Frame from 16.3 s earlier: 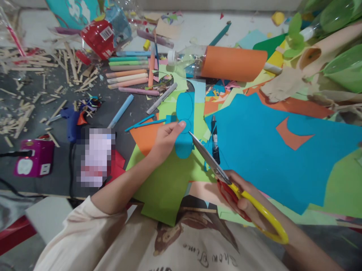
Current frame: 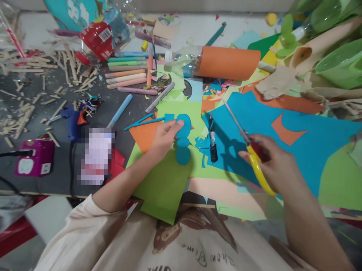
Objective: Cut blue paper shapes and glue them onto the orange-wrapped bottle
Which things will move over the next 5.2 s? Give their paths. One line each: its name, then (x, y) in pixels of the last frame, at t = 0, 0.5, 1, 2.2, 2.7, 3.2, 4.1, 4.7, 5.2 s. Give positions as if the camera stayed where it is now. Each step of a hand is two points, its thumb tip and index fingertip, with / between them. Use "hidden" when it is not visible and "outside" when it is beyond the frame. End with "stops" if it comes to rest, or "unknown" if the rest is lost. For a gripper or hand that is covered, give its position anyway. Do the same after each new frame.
scissors with red and yellow handles: (249, 146) (277, 129) stops
blue paper propeller cutout: (183, 138) (186, 136) (196, 133) (203, 140) (196, 137) (189, 133) (185, 125) (195, 131) (198, 130)
orange-wrapped plastic bottle: (214, 62) (214, 62) (214, 62) (214, 62) (214, 62) (223, 114) (231, 114) (235, 106) (235, 106)
black pen: (213, 139) (213, 139) (213, 139) (227, 113) (234, 116) hidden hidden hidden hidden
left hand: (187, 119)/(181, 136) (184, 119)/(174, 130) (195, 132)/(191, 114) (193, 146)/(207, 147) (194, 142)/(202, 139) (188, 134)/(195, 134) (187, 132)/(189, 113) (196, 143)/(199, 116) (151, 128)/(150, 127)
right hand: (236, 152)/(242, 143) (239, 137)/(234, 125) (197, 138)/(192, 132) (225, 118)/(224, 104) (213, 82)/(216, 46) (220, 124)/(223, 111) (232, 127)/(239, 107) (196, 137)/(193, 126) (195, 139)/(194, 122)

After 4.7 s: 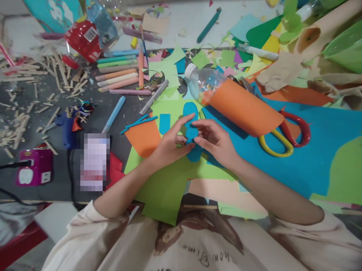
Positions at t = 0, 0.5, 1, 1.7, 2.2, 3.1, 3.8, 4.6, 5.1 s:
blue paper propeller cutout: (192, 132) (195, 131) (200, 124) stops
dark blue hot glue gun: (68, 128) (68, 128) (103, 121) (151, 112) (159, 119) (162, 119) (163, 120) (156, 118) (162, 122)
left hand: (194, 145)/(196, 116) (145, 133)/(144, 131) unknown
right hand: (193, 139)/(189, 127) (192, 141)/(190, 122) (192, 142)/(189, 118) (197, 137)/(193, 108) (199, 136)/(194, 108) (199, 137)/(193, 109) (197, 136)/(193, 108) (196, 137)/(194, 107) (196, 137)/(194, 106)

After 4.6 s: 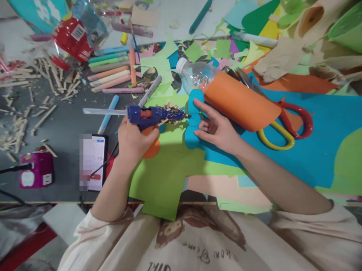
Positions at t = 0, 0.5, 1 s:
dark blue hot glue gun: (150, 116) (157, 120) (156, 119)

